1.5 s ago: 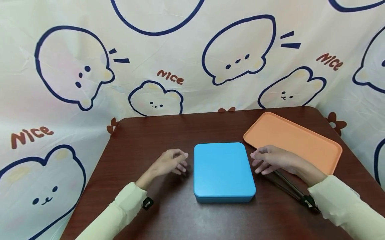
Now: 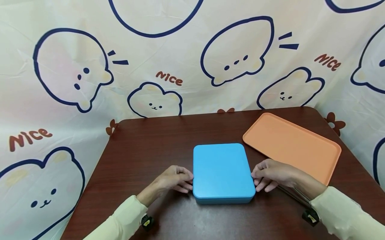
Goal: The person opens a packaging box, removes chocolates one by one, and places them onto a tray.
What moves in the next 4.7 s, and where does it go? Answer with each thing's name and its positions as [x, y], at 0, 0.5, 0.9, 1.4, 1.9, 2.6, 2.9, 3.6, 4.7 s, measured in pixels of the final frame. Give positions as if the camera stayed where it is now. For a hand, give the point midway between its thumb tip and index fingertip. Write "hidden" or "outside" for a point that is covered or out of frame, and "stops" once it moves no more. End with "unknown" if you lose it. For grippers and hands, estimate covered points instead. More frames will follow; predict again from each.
blue square tin lid: [223, 170] [223, 170] [223, 170] [223, 171] [223, 170] [223, 169] [223, 169] [222, 159] [223, 159]
left hand: [189, 177] [189, 177] [190, 176] [191, 175] [191, 175] [190, 172] [190, 169] [188, 157] [188, 155]
right hand: [247, 178] [245, 177] [245, 177] [246, 177] [246, 177] [245, 172] [246, 172] [245, 156] [244, 148]

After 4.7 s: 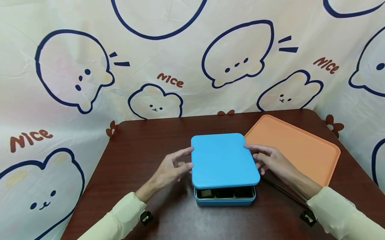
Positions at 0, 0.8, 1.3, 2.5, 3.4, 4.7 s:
blue square tin lid: [224, 160] [223, 160] [223, 157] [220, 134] [217, 129] [214, 123]
left hand: [189, 156] [187, 153] [187, 152] [185, 142] [183, 131] [185, 124]
right hand: [245, 150] [245, 151] [245, 149] [249, 139] [242, 129] [235, 120]

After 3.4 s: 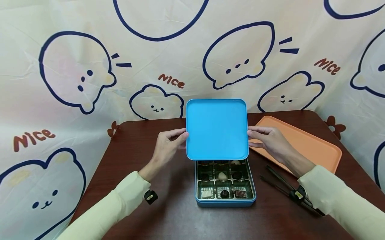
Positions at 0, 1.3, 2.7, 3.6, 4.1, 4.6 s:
left hand: [184, 131] [186, 125] [190, 133] [189, 137] stops
right hand: [242, 130] [236, 120] [233, 129] [231, 132] [230, 133] [235, 129]

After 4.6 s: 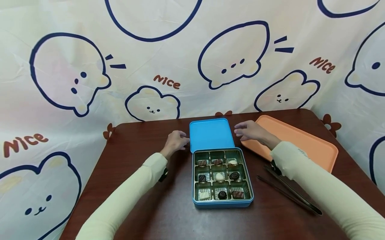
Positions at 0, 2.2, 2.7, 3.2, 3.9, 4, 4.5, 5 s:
dark metal tongs: [289, 191] hidden hidden [284, 184] [277, 154] [276, 152] [270, 149] [263, 148]
left hand: [184, 137] [190, 167] stops

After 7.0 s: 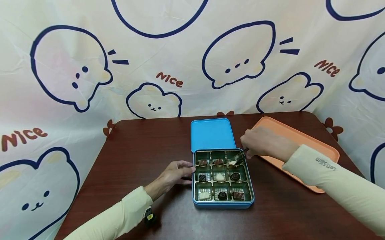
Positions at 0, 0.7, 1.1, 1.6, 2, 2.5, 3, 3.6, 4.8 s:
dark metal tongs: [245, 153] [244, 154] [244, 154] [246, 153] [247, 151] [251, 145] [257, 135] [266, 131] [272, 136]
white oval chocolate: [233, 163] [232, 163] [233, 162] [232, 162] [233, 160] [233, 156] [238, 144] [249, 138] [258, 143]
right hand: [246, 156] [246, 155] [246, 157] [247, 157] [249, 154] [251, 151] [257, 141] [266, 136] [271, 138]

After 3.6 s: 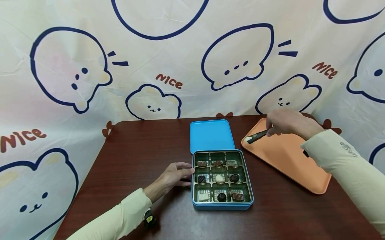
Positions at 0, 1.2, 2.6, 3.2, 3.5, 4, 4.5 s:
dark metal tongs: [265, 133] [271, 137] [265, 129] [252, 133] [243, 140] [237, 146] [233, 148]
white oval chocolate: [248, 139] [257, 145] [258, 146] [258, 146] [258, 146] hidden hidden
right hand: [265, 137] [270, 139] [261, 135] [247, 137] [237, 145] [233, 150] [230, 153]

